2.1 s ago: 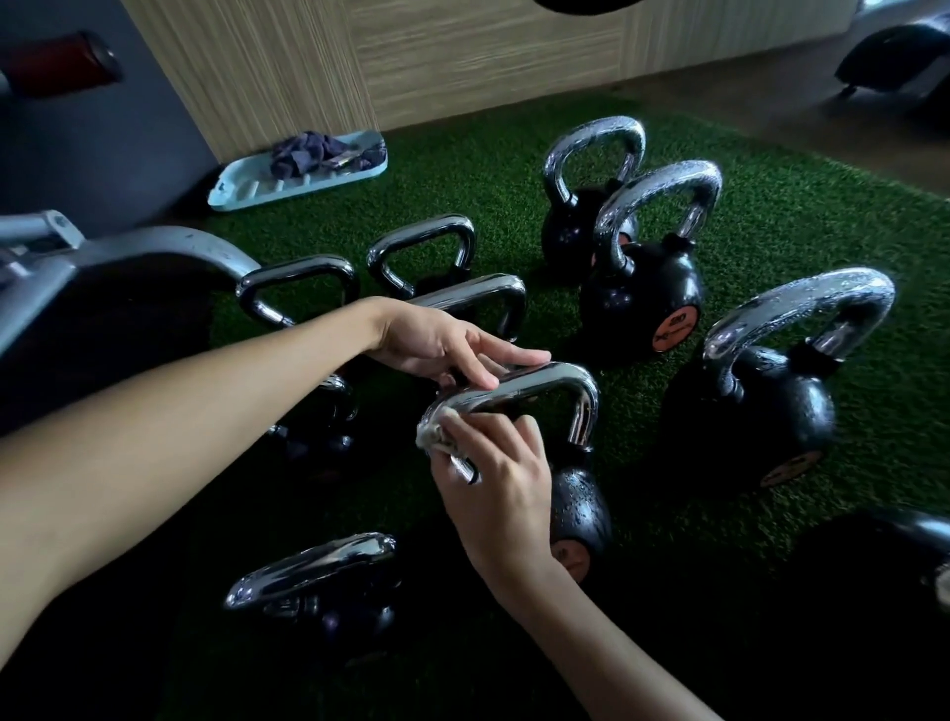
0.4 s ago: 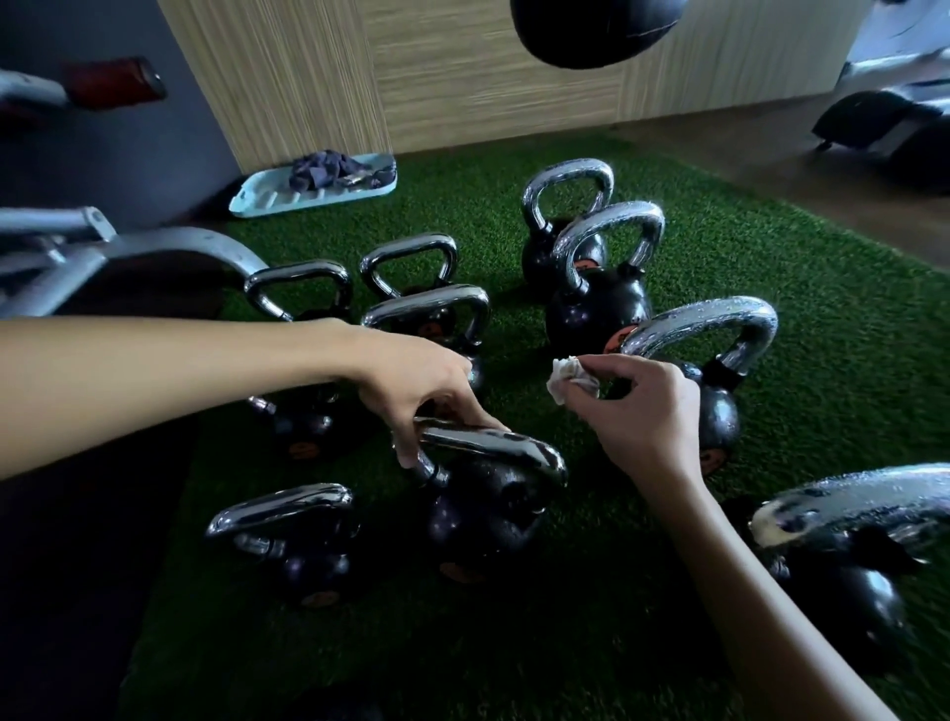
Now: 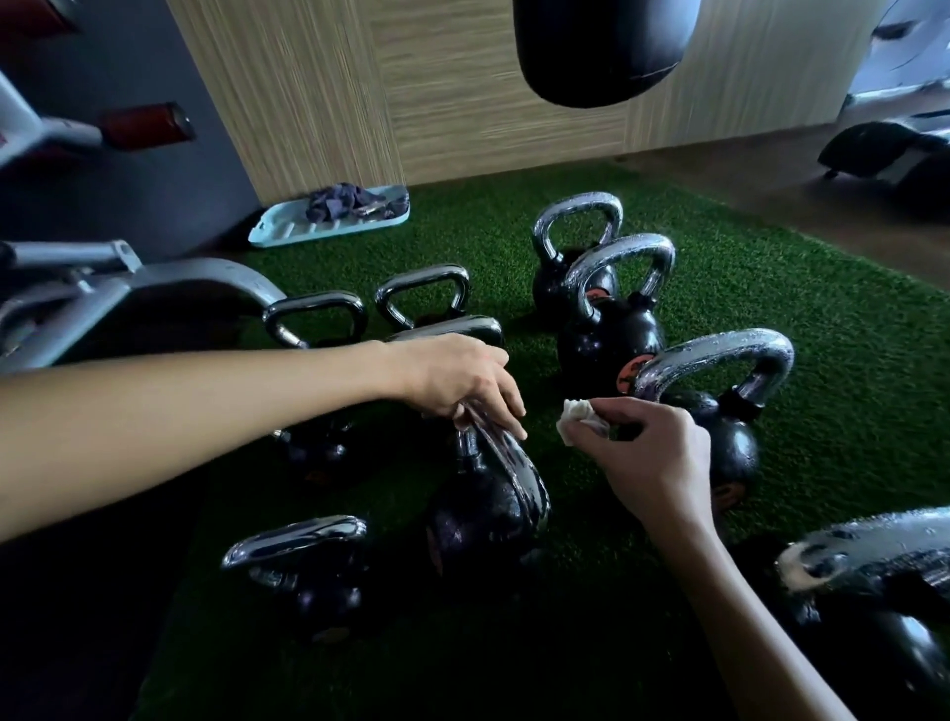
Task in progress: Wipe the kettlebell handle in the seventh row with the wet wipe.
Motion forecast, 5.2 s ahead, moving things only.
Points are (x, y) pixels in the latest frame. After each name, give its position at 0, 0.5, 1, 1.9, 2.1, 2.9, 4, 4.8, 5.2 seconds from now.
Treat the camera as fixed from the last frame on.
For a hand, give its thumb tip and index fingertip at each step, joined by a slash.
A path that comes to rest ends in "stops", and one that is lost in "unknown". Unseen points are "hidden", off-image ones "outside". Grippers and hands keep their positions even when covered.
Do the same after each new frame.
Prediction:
white wet wipe: (579, 421) (532, 415) (504, 429) (400, 454) (371, 459) (403, 583) (387, 587) (386, 533) (390, 491)
black kettlebell with chrome handle: (487, 498) (471, 511) (458, 523) (433, 536) (421, 536) (425, 535) (407, 549) (413, 542) (418, 541)
left hand: (465, 414)/(528, 428) (439, 425)/(453, 395) (450, 478)/(407, 412) (392, 519)/(373, 423) (377, 530)/(363, 429) (375, 523)/(380, 428) (350, 550)/(361, 445) (368, 543)/(372, 440) (366, 540)/(372, 436)
right hand: (568, 416)/(580, 410) (522, 412)/(531, 404) (496, 432)/(501, 417) (396, 460)/(396, 440) (377, 468)/(370, 443) (414, 586)/(399, 559) (397, 588)/(370, 574) (382, 540)/(368, 525) (386, 493)/(390, 478)

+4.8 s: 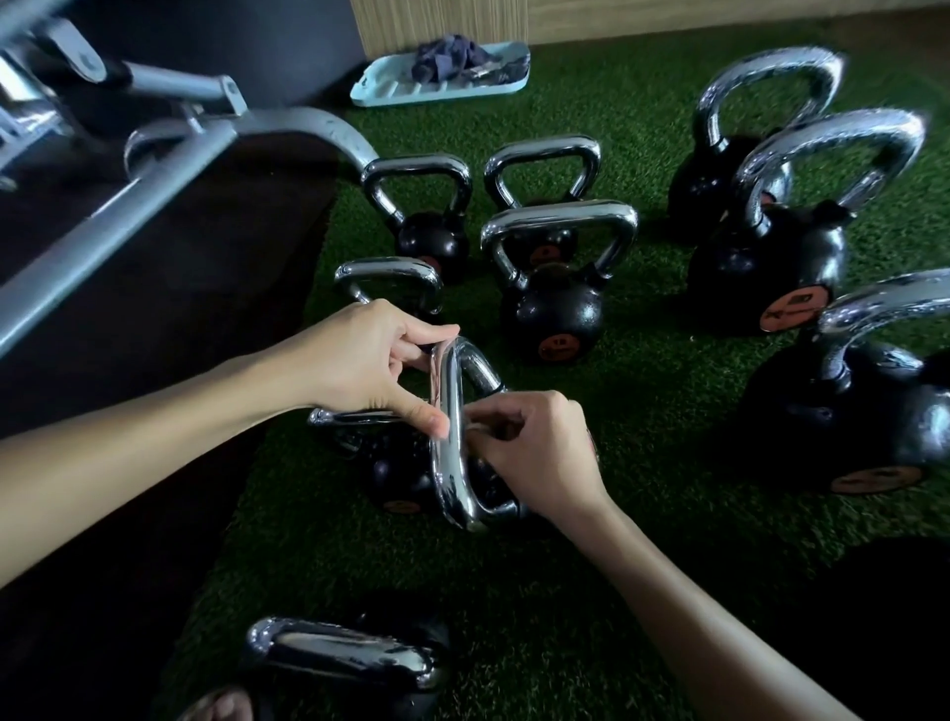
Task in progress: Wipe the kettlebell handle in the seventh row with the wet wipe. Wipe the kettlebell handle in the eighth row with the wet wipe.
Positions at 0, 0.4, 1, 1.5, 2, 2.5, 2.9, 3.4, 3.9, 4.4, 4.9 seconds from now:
white wet wipe: (473, 428) (481, 386) (622, 328) (656, 360) (644, 371) (659, 337) (669, 330) (662, 312) (724, 34) (807, 52) (829, 54)
black kettlebell with chrome handle: (497, 443) (502, 442) (564, 438) (567, 434) (561, 436) (562, 454) (563, 457) (567, 443) (567, 443) hidden hidden
left hand: (459, 435)/(471, 326) (457, 432)/(471, 322) (577, 405)/(565, 303) (548, 369)/(587, 331) (557, 378)/(565, 334) (568, 402)/(496, 363) (560, 413)/(482, 390) (521, 357)/(568, 317) (595, 87)/(607, 70) (703, 103)/(706, 89) (741, 77)/(725, 53)
right hand: (468, 434)/(456, 416) (476, 386)/(483, 372) (617, 333)/(633, 318) (643, 371)/(669, 351) (632, 377)/(652, 356) (650, 340)/(670, 318) (656, 333)/(681, 314) (653, 317)/(670, 295) (709, 51)/(729, 23) (796, 58)/(813, 42) (821, 54)/(831, 45)

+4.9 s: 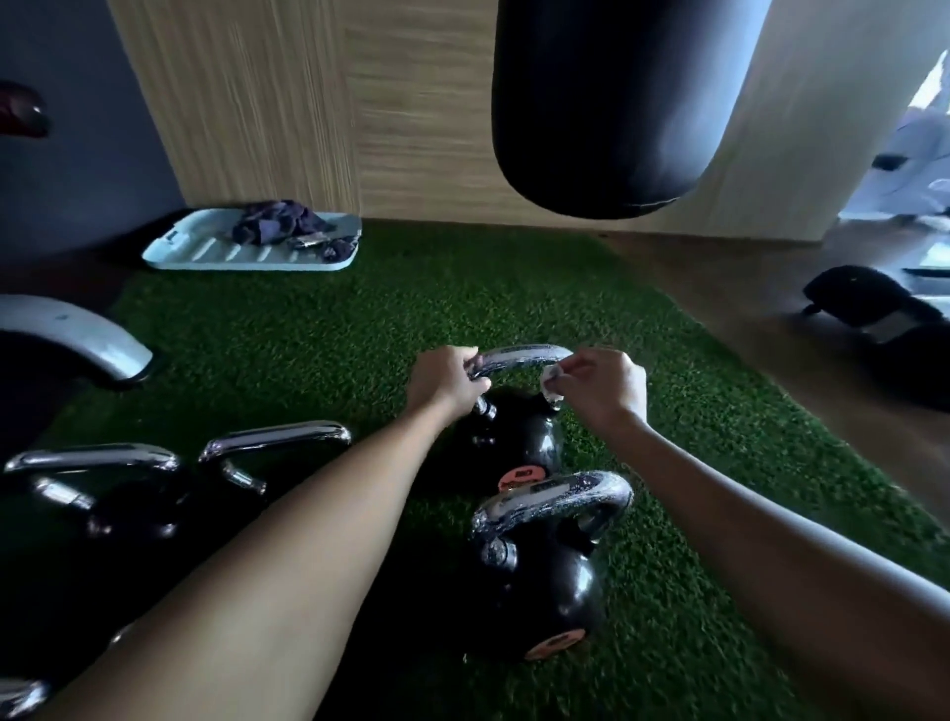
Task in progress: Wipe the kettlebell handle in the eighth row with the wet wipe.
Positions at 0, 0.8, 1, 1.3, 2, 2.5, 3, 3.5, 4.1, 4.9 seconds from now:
white wet wipe: (552, 382) (558, 374) (514, 388) (546, 382) (555, 374) (557, 388) (554, 423) (555, 369) (482, 360) (508, 365)
black kettlebell with chrome handle: (512, 421) (513, 425) (512, 435) (511, 438) (504, 442) (490, 449) (490, 451) (508, 424) stops
left hand: (486, 378)/(473, 346) (494, 392)/(495, 360) (495, 405)/(493, 370) (486, 417)/(489, 387) (468, 425)/(473, 389) (447, 438)/(451, 406) (446, 442)/(450, 409) (485, 377)/(481, 373) (479, 357)/(483, 359) (499, 369)/(507, 339)
right hand: (545, 381)/(553, 373) (542, 372)/(551, 363) (519, 388)/(510, 381) (543, 379)/(530, 374) (553, 372)/(555, 357) (557, 399)/(561, 384) (545, 432)/(554, 420) (549, 383)/(557, 359) (477, 363)/(494, 325) (525, 365)/(522, 344)

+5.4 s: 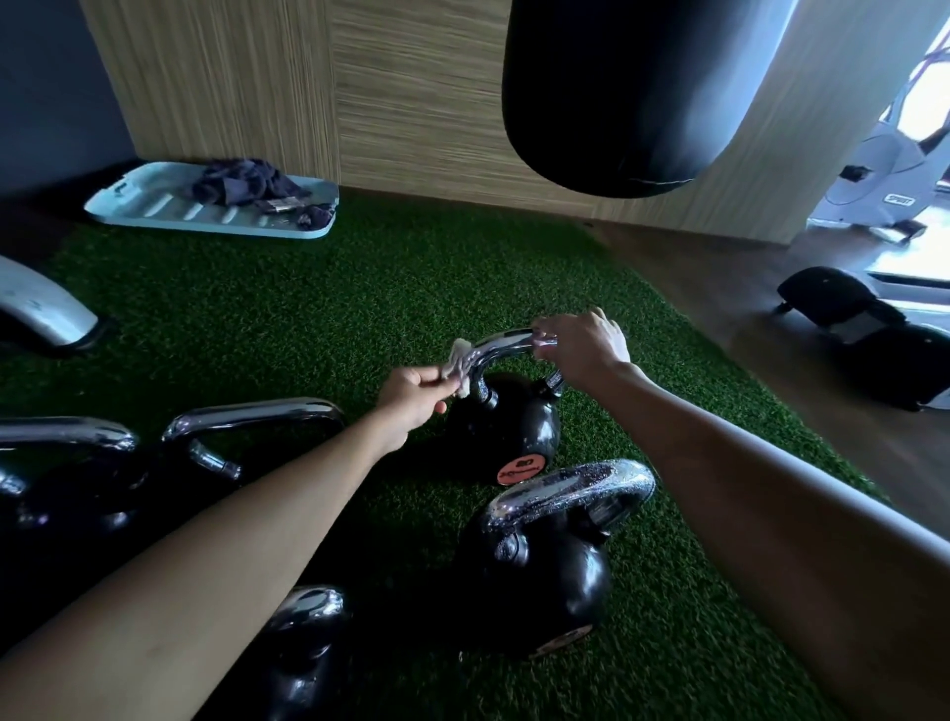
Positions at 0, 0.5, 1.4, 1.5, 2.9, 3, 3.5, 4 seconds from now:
white wet wipe: (459, 364) (458, 375) (512, 354) (542, 352) (560, 380) (561, 381) (550, 342) (513, 341)
left hand: (461, 382)/(458, 370) (472, 390)/(465, 387) (517, 380)/(515, 302) (501, 369)/(510, 306) (510, 336)/(508, 315) stops
right hand: (536, 347)/(533, 332) (535, 348)/(531, 331) (527, 361)/(528, 354) (552, 356)/(555, 350) (574, 379)/(576, 382) (571, 381)/(573, 385) (558, 334)/(564, 333) (510, 325)/(518, 339)

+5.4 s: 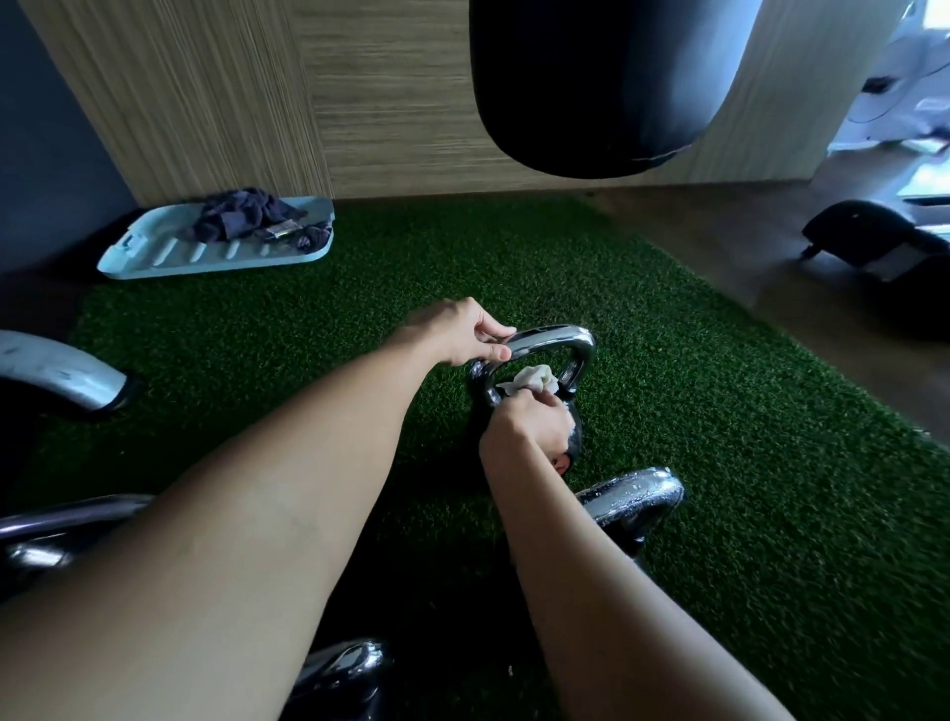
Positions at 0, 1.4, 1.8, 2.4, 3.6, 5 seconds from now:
white wet wipe: (531, 382) (649, 377) (651, 375) (644, 379) (476, 383) (465, 446)
black kettlebell with chrome handle: (527, 409) (544, 426) (550, 422) (551, 425) (497, 449) (490, 467)
left hand: (514, 353)/(511, 329) (519, 341)/(576, 354) (560, 370)/(580, 339) (586, 358)/(521, 341) (465, 413)/(406, 369) (443, 436)/(396, 383)
right hand: (535, 390)/(537, 384) (648, 379)/(648, 375) (650, 376)/(650, 375) (639, 384)/(644, 375) (481, 386)/(481, 372) (477, 450)/(465, 443)

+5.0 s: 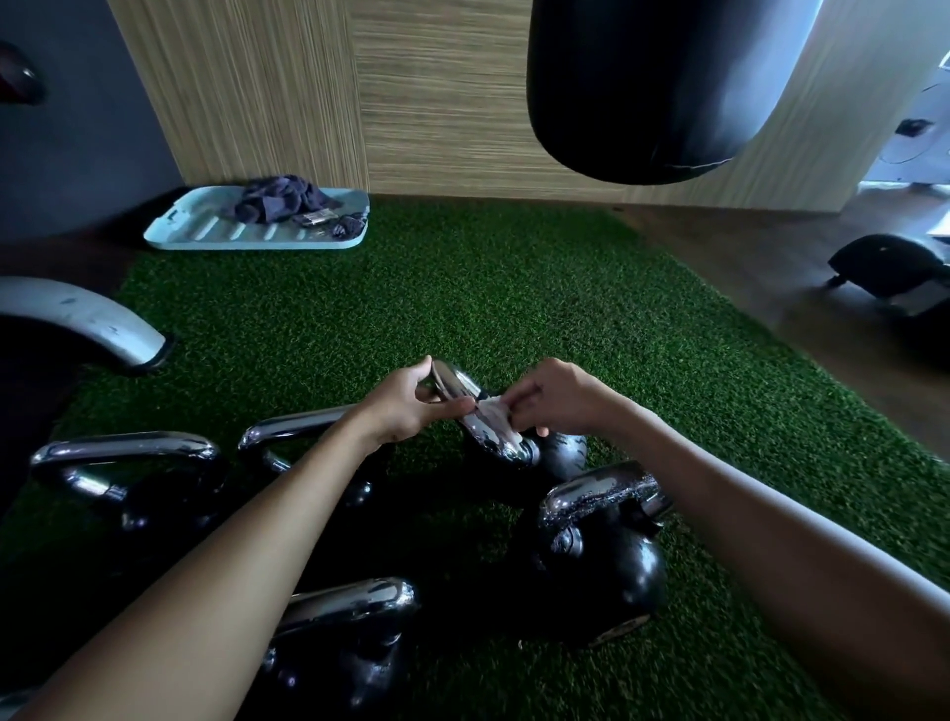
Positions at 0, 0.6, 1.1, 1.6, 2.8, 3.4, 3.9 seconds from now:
white wet wipe: (499, 418) (511, 420) (509, 432) (477, 399) (461, 370) (556, 364) (661, 374)
black kettlebell with chrome handle: (520, 442) (520, 434) (522, 436) (522, 436) (499, 437) (533, 423) (579, 412)
left hand: (480, 404)/(434, 355) (487, 399)/(443, 357) (478, 405)/(444, 368) (488, 404)/(434, 351) (474, 405)/(446, 368) (524, 375)/(509, 340) (609, 363)/(587, 345)
right hand: (510, 423)/(499, 415) (512, 425)/(497, 418) (522, 435)/(502, 430) (484, 416)/(478, 408) (465, 367)/(467, 375) (549, 382)/(563, 362) (647, 381)/(664, 368)

